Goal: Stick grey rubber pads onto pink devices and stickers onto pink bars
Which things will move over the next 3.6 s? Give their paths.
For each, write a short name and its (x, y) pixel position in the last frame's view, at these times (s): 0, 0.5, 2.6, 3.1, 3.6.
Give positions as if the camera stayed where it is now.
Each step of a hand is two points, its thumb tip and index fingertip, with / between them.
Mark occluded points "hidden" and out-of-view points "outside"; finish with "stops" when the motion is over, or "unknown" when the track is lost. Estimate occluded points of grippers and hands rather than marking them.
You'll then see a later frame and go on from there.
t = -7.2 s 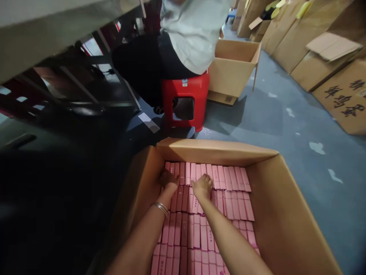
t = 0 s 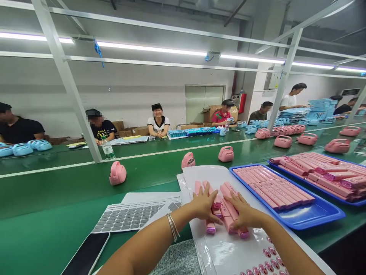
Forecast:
pink device with handle: (117, 173) (117, 173) (117, 173) (121, 203) (125, 238)
left hand: (222, 228)/(217, 189) (215, 239)/(217, 194) (159, 155)/(155, 148) unknown
right hand: (232, 229)/(225, 197) (227, 209)/(228, 201) (254, 199)/(252, 199) (156, 233)/(154, 243) (157, 251)/(151, 253)

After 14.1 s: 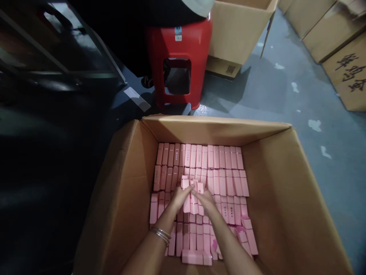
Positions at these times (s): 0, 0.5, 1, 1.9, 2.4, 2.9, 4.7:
bunch of pink bars: (193, 196) (226, 191) (208, 191) hidden hidden hidden hidden
right hand: (192, 187)/(192, 186) (226, 179)/(227, 176) (210, 184)/(211, 177) unknown

